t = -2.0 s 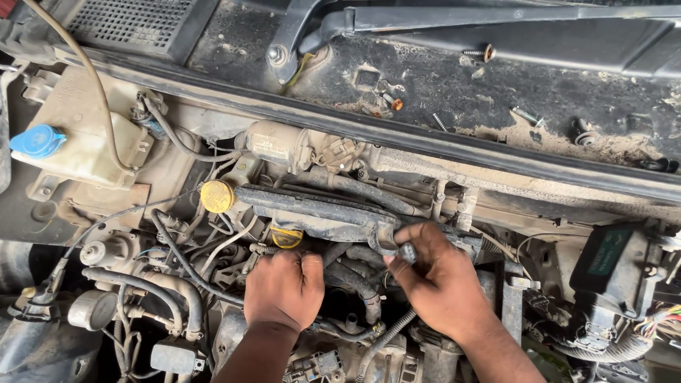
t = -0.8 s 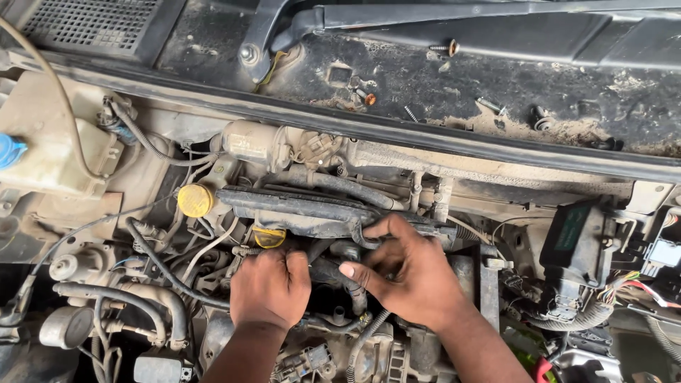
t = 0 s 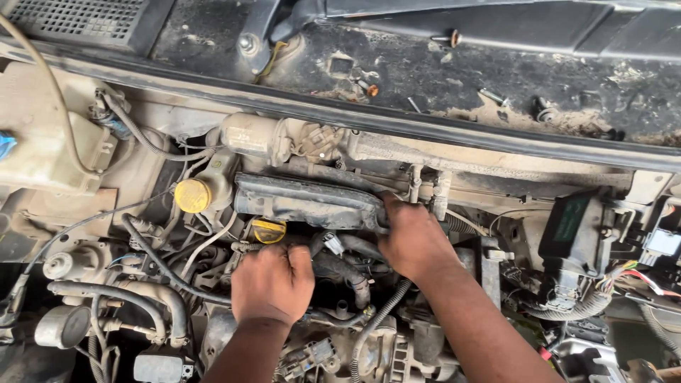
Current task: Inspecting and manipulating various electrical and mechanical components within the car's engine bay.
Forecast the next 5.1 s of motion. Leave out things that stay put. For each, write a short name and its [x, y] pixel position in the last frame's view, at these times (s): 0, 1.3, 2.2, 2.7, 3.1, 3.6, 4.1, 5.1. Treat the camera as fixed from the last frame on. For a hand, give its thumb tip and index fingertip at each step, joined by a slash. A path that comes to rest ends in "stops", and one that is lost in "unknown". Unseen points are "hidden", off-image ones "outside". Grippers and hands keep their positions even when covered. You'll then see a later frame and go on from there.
left hand: [295, 244]/[290, 265] [297, 241]/[291, 260] [266, 223]/[246, 227] [290, 238]/[260, 224] [270, 228]/[251, 219] [257, 228]/[250, 222] [262, 224]/[246, 234] [255, 246]/[245, 224]
right hand: [391, 243]/[387, 195] [379, 230]/[384, 191] [378, 237]/[384, 200] [384, 243]/[387, 207] [266, 244]/[263, 226] [247, 243]/[262, 236] [248, 241]/[267, 243] [253, 245]/[256, 238]

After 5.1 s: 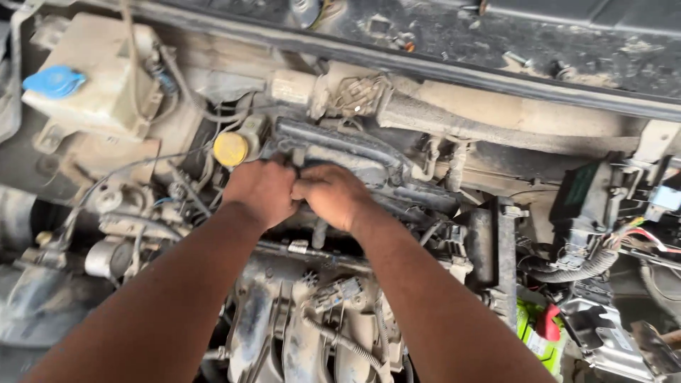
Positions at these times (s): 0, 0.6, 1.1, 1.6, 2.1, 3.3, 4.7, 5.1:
left hand: [292, 201]/[284, 181] [279, 186]/[280, 175] [291, 195]/[279, 185] [293, 196]/[288, 192] [298, 199]/[295, 186] [313, 211]/[298, 211] [318, 211]/[301, 211] [242, 242]/[231, 231]
right hand: [298, 192]/[297, 190] [281, 192]/[292, 191] [294, 169]/[297, 194] [286, 170]/[290, 182] [277, 177]/[289, 177] unknown

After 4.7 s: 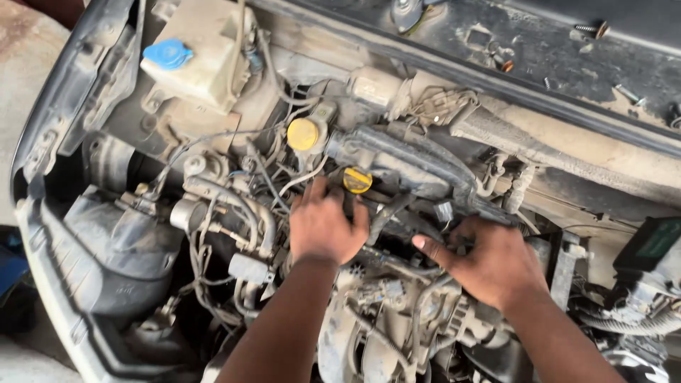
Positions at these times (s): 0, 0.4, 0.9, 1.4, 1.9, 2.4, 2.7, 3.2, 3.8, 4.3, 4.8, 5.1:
left hand: [357, 205]/[339, 202] [280, 226]/[271, 213] [237, 255]/[231, 251] [342, 239]/[267, 220] [399, 240]/[380, 204] [391, 243]/[373, 203] [396, 244]/[379, 202] [400, 239]/[385, 199] [397, 239]/[383, 198] [401, 242]/[387, 202] stops
right hand: [416, 240]/[452, 248] [417, 241]/[450, 250] [420, 243]/[453, 251] [419, 251]/[452, 253] [425, 261]/[443, 250] [434, 264]/[444, 245] [436, 265]/[446, 246] [506, 373]/[510, 358] [540, 266]/[562, 259] [497, 179]/[506, 176] [485, 170]/[502, 177] [496, 174]/[489, 178]

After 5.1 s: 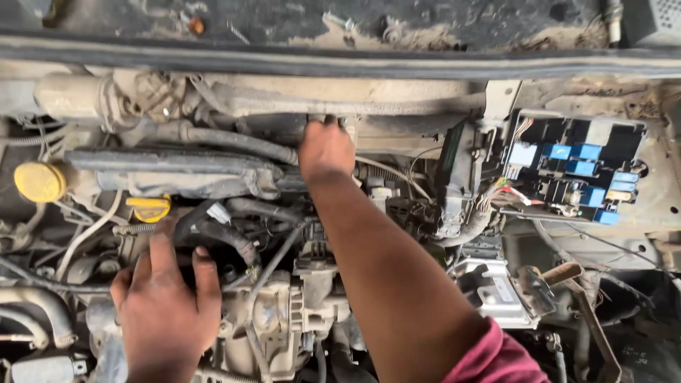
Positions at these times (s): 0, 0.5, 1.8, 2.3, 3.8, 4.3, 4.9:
left hand: [201, 254]/[168, 218] [203, 250]/[168, 210] [198, 258]/[164, 219] [201, 256]/[166, 217] [203, 251]/[165, 214] [188, 233]/[169, 207] [290, 155]/[286, 148]
right hand: [318, 132]/[316, 138] [309, 131]/[322, 136] [307, 152]/[312, 140] [311, 139]/[309, 130] [318, 136]/[314, 133] [317, 121]/[314, 128] [321, 130]/[318, 133]

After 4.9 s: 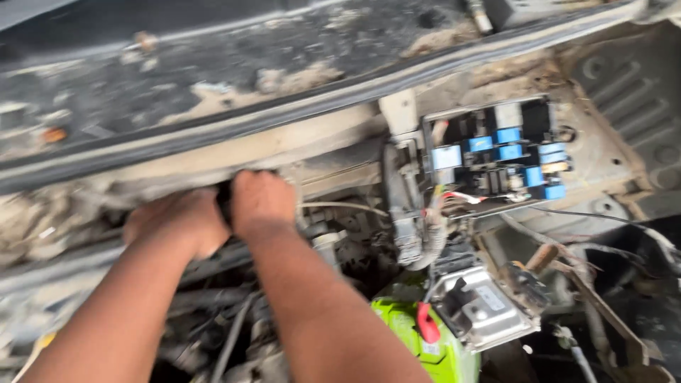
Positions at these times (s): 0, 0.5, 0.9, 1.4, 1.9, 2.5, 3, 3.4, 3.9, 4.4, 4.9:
left hand: [213, 230]/[211, 222] [221, 223]/[223, 204] [219, 211]/[223, 201] [225, 209]/[225, 201] [219, 203]/[224, 207] [215, 182]/[224, 172] [218, 200]/[232, 185] [217, 202]/[225, 202] [232, 217]/[231, 207] [242, 218]/[231, 210] [241, 213]/[232, 208]
right hand: [246, 191]/[246, 195] [250, 178]/[251, 183] [251, 174]/[254, 178] [255, 180]/[260, 175] [259, 198]/[280, 181] [258, 204]/[271, 191] [257, 201]/[272, 190] [231, 189]/[255, 185] [221, 215]/[241, 211] [183, 22]/[206, 16] [129, 53]/[116, 30]

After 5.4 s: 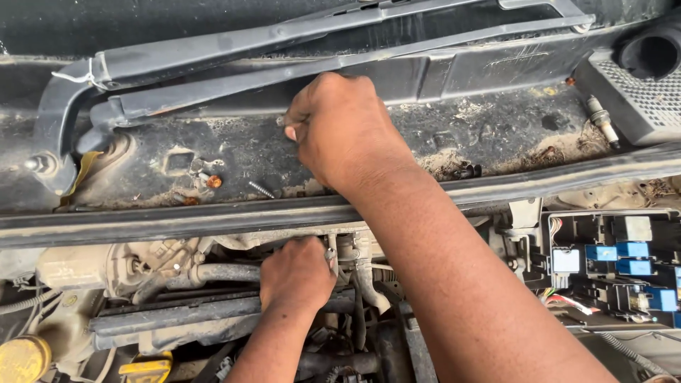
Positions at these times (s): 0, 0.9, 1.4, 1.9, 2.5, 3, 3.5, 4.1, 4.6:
left hand: [328, 270]/[316, 261] [325, 269]/[314, 260] [326, 272]/[314, 262] [320, 263]/[317, 259] [328, 264]/[320, 255] [339, 263]/[325, 254] [334, 269]/[322, 254] [331, 271]/[321, 255] [323, 259]/[326, 255]
right hand: [291, 135]/[287, 126] [339, 245]/[335, 243] [338, 242]/[335, 242] [342, 248]/[339, 245] [337, 247]/[339, 239] [338, 245]/[338, 238] [339, 247]/[340, 239] [345, 262]/[341, 252] [349, 255]/[342, 246]

